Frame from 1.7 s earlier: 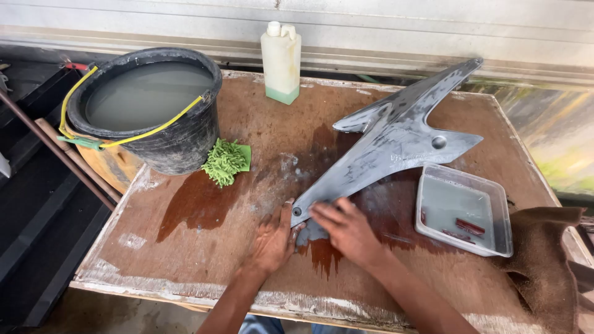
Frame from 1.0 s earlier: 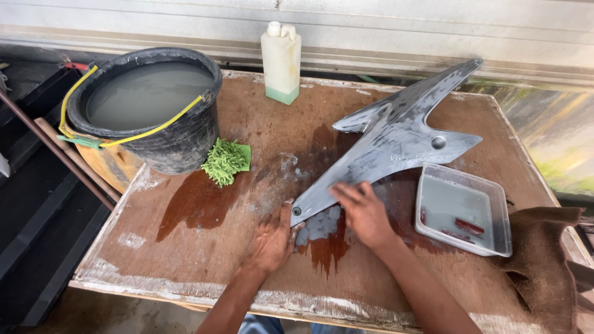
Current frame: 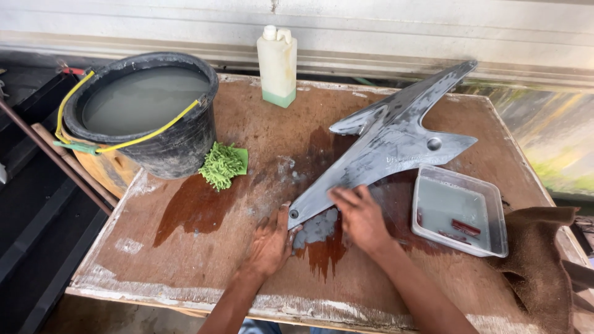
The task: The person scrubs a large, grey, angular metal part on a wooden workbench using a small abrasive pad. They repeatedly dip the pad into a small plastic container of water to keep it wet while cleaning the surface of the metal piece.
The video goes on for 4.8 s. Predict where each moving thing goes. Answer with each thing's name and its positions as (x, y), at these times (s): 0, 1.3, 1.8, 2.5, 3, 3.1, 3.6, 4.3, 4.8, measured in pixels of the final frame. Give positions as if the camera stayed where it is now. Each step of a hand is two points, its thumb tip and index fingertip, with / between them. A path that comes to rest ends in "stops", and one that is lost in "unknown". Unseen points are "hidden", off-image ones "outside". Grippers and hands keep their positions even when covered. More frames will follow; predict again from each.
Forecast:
small abrasive pad: (340, 194) (344, 189) (340, 191) (319, 207) (334, 197) (339, 189) (338, 191) (319, 205) (324, 203)
right hand: (345, 208)/(329, 194) (352, 201)/(332, 188) (346, 204)/(329, 191) (330, 220)/(305, 208) (339, 211)/(321, 200) (344, 201)/(326, 188) (344, 205)/(325, 191) (329, 218)/(305, 205) (334, 216)/(311, 204)

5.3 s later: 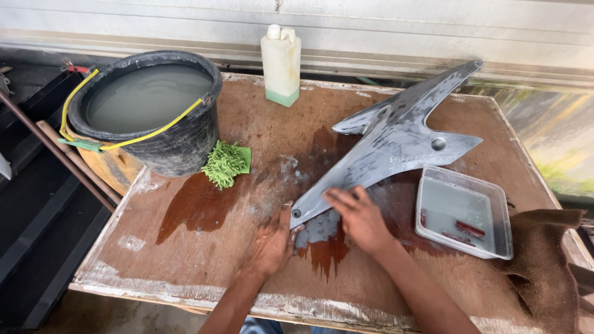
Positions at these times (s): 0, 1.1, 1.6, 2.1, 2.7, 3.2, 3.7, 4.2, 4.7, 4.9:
small abrasive pad: (338, 195) (345, 196) (347, 196) (355, 190) (356, 188) (356, 186) (350, 191) (343, 195) (325, 204) (339, 188)
right hand: (349, 210)/(325, 194) (347, 207)/(334, 197) (346, 206)/(333, 197) (353, 201)/(344, 190) (356, 198)/(344, 186) (359, 198)/(344, 183) (354, 201)/(335, 189) (350, 207)/(330, 195) (333, 215)/(310, 204) (347, 201)/(326, 186)

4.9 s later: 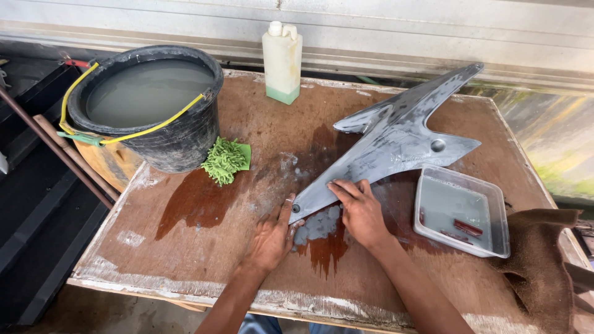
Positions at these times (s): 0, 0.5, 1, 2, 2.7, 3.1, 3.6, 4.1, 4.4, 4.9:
small abrasive pad: (341, 186) (341, 187) (329, 193) (312, 210) (335, 198) (313, 213) (310, 213) (311, 212) (329, 199) (315, 213)
right hand: (349, 199)/(328, 185) (349, 202)/(326, 184) (336, 208)/(312, 191) (324, 223)/(301, 213) (343, 213)/(323, 198) (327, 227)/(302, 215) (324, 227)/(297, 215) (326, 228)/(300, 216) (336, 213)/(314, 197) (327, 222)/(301, 217)

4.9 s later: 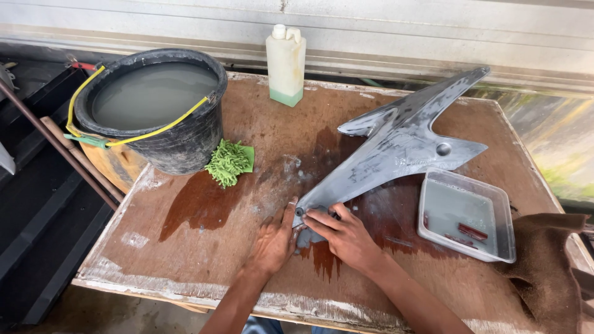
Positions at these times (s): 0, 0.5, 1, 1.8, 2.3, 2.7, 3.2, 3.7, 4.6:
small abrasive pad: (316, 214) (316, 212) (336, 195) (314, 214) (318, 212) (333, 194) (328, 199) (328, 197) (351, 184)
right hand: (329, 223)/(303, 219) (330, 223)/(303, 214) (345, 213)/(324, 197) (328, 228)/(301, 214) (330, 227)/(303, 212) (339, 213)/(319, 194) (336, 214)/(312, 196) (339, 213)/(314, 195) (358, 199)/(338, 180)

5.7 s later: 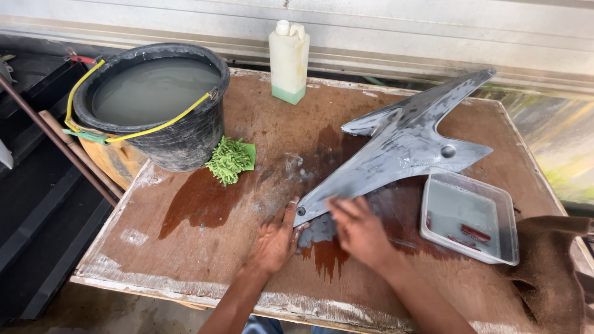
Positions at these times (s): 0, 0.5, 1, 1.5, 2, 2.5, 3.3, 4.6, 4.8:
small abrasive pad: (339, 203) (342, 202) (352, 196) (363, 189) (366, 185) (340, 200) (351, 193) (325, 199) (357, 177)
right hand: (343, 219)/(325, 205) (348, 215)/(331, 205) (356, 212)/(339, 195) (365, 207)/(352, 188) (367, 198)/(354, 183) (345, 213)/(327, 201) (355, 208)/(337, 192) (339, 217)/(312, 196) (369, 201)/(345, 176)

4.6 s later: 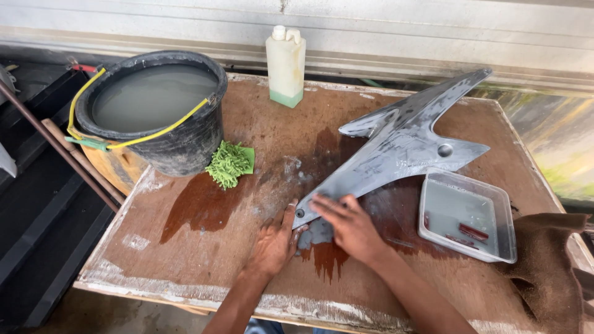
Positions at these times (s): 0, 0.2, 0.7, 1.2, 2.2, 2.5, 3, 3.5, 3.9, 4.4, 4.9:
small abrasive pad: (325, 202) (356, 180) (367, 176) (345, 185) (324, 201) (335, 192) (354, 182) (358, 184) (340, 198) (327, 207) (319, 214)
right hand: (339, 221)/(312, 200) (368, 204)/(344, 180) (372, 194)/(357, 177) (354, 201)/(334, 181) (338, 215)/(310, 200) (343, 211)/(322, 194) (364, 200)/(343, 178) (362, 199)/(347, 185) (351, 215)/(330, 199) (338, 220)/(315, 208) (329, 229)/(308, 219)

